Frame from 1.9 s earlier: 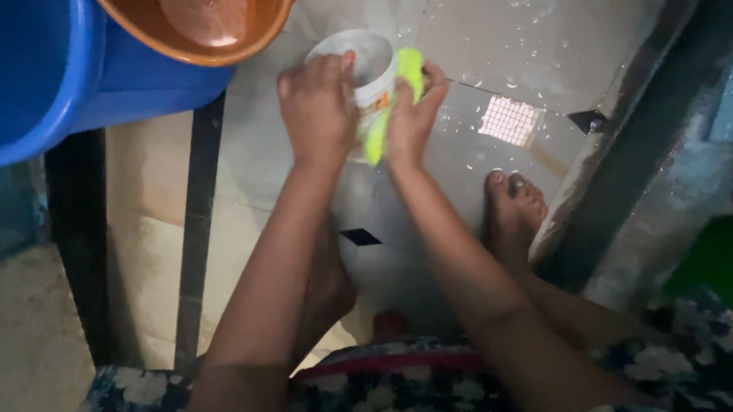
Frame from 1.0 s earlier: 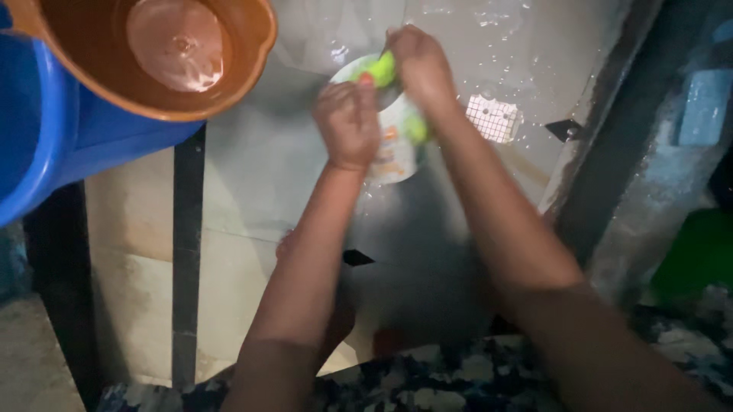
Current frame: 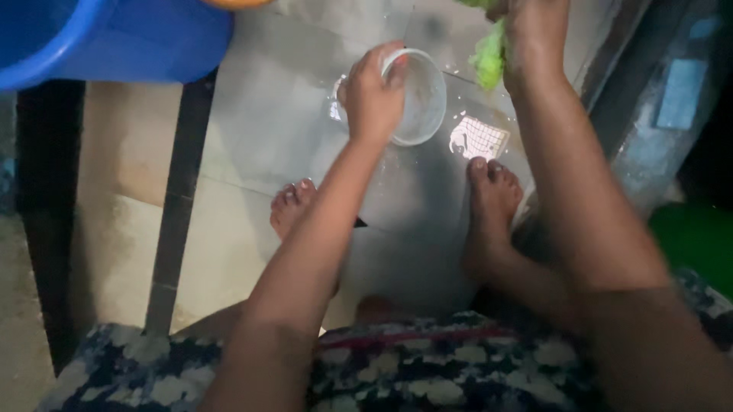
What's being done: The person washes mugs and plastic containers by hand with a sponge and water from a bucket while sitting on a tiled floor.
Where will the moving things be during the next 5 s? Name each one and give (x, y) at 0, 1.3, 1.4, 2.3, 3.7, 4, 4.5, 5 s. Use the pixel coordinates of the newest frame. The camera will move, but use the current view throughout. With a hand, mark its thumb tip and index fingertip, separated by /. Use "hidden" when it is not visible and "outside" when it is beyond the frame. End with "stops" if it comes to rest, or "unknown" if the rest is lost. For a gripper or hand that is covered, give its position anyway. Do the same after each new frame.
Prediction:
white plastic tub with printed label: (410, 96) (414, 102) (419, 105) (383, 120) (429, 105) (418, 96) (432, 99) (437, 112)
neon green scrubbing cloth: (489, 48) (396, 123) (408, 125) (471, 116) hidden (489, 133) (472, 159) (467, 157)
left hand: (403, 62)/(397, 48) (454, 65)/(438, 53) (461, 69)/(438, 58) (443, 85)/(432, 85) (478, 97)/(457, 80) (478, 96)/(459, 80) (474, 74)/(456, 72) (486, 104)/(462, 91)
right hand: outside/(511, 2) (393, 159)/(387, 137) (414, 160)/(400, 142) (414, 127)/(411, 114) (374, 136)/(379, 126) (408, 112)/(405, 80) (416, 123)/(418, 97) (406, 154)/(399, 123)

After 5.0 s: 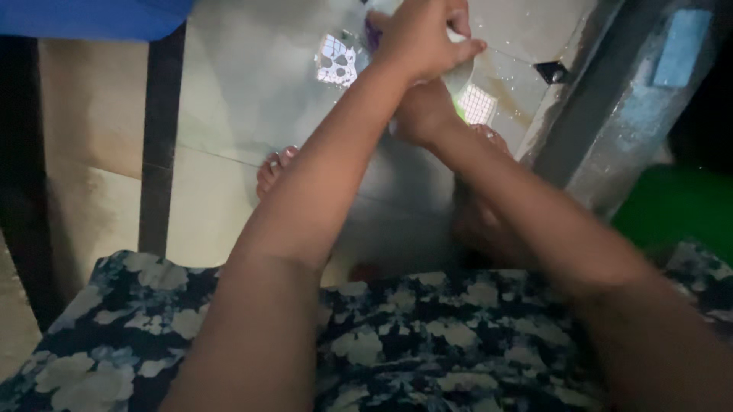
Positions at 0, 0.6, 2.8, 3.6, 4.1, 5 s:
white plastic tub with printed label: (435, 57) (418, 57) (421, 49) (430, 49) stops
neon green scrubbing cloth: (460, 112) (403, 70) (535, 61) (420, 66) (417, 81) (411, 107)
left hand: (486, 47)/(460, 35) (461, 28)/(449, 16) (478, 4)/(462, 12) (482, 12)/(455, 13) (466, 40)/(441, 16) (450, 48)/(442, 11)
right hand: (398, 109)/(391, 76) (424, 127)/(413, 82) (460, 78)/(449, 51) (414, 104)/(405, 79) (414, 108)/(407, 83) (415, 114)/(413, 87)

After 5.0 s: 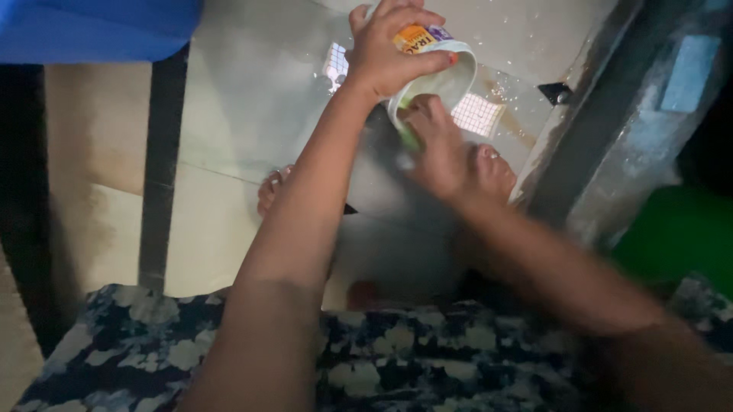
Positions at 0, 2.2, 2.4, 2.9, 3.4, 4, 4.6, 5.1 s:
neon green scrubbing cloth: (408, 126) (430, 66) hidden hidden hidden hidden (436, 83) (449, 73)
left hand: (444, 67)/(436, 29) (447, 46)/(419, 27) (453, 47)/(421, 15) (460, 56)/(429, 25) (455, 57)/(438, 37) (458, 56)/(436, 38) (450, 52)/(430, 29) (463, 43)/(439, 22)
right hand: (412, 133)/(409, 107) (448, 92)/(435, 66) (390, 132)/(405, 109) (414, 130)/(405, 103) (464, 101)/(446, 82) (431, 118)/(425, 95) (459, 96)/(448, 80) (481, 100)/(467, 78)

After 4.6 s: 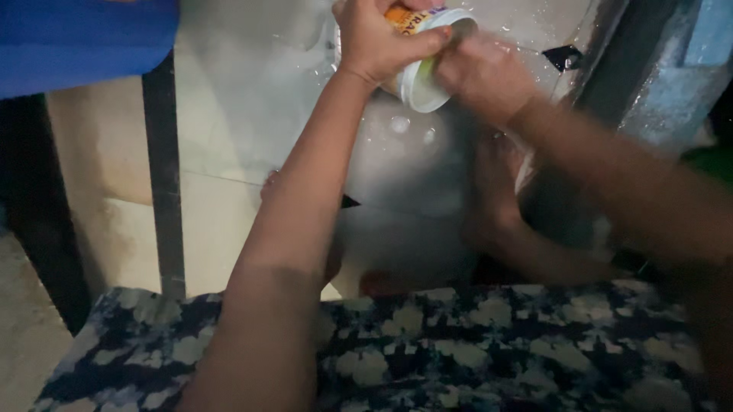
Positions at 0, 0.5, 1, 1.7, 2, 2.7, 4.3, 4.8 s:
white plastic tub with printed label: (421, 53) (428, 49) (434, 44) (430, 47) (405, 42) (419, 44) (416, 48) (419, 41)
neon green scrubbing cloth: (427, 69) (440, 57) (442, 50) hidden hidden hidden hidden hidden
left hand: (440, 35)/(418, 13) (453, 25)/(426, 6) (453, 14)/outside (460, 37)/(444, 12) outside outside (467, 14)/(452, 11) unknown
right hand: (452, 81)/(440, 65) (475, 83)/(459, 61) (463, 100)/(454, 64) (421, 105)/(419, 82) (374, 94)/(381, 66) (452, 56)/(440, 50) (429, 94)/(413, 76) (410, 112)/(413, 95)

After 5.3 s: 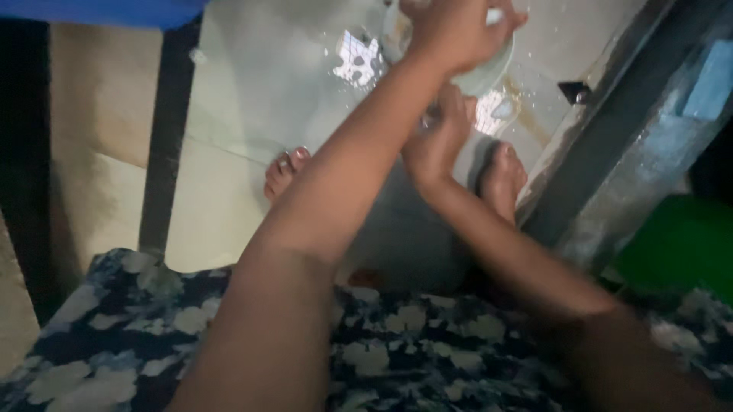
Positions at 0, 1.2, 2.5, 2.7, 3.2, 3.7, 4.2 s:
white plastic tub with printed label: (458, 48) (465, 63) (406, 65) (408, 65) (406, 59) (410, 62) (416, 61)
left hand: (518, 29)/(512, 25) (503, 25)/(482, 12) (447, 42)/(437, 33) (445, 46)/(437, 37) (456, 28)/(441, 23) (456, 34)/(442, 29) (455, 42)/(438, 38)
right hand: (425, 105)/(435, 91) (428, 107)/(435, 81) (415, 108)/(406, 85) (397, 136)/(389, 107) (376, 118)/(382, 103) (376, 119)/(389, 87) (363, 129)/(376, 90)

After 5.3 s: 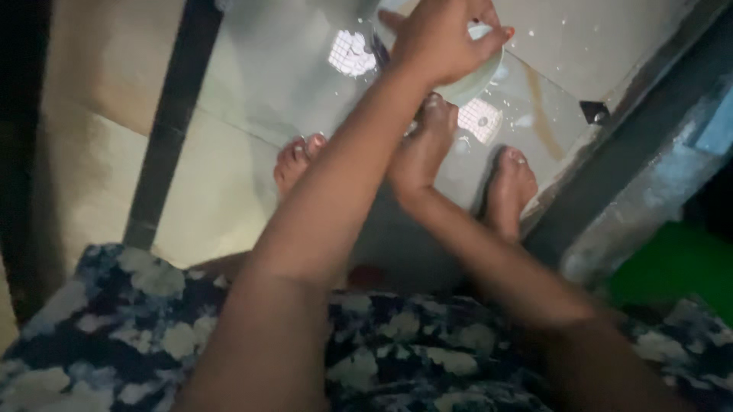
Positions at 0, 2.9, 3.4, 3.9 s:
neon green scrubbing cloth: hidden hidden (428, 108) (582, 44)
right hand: (414, 113)/(415, 112) (428, 117)/(431, 92) (447, 122)/(438, 94) (513, 134)/(509, 95)

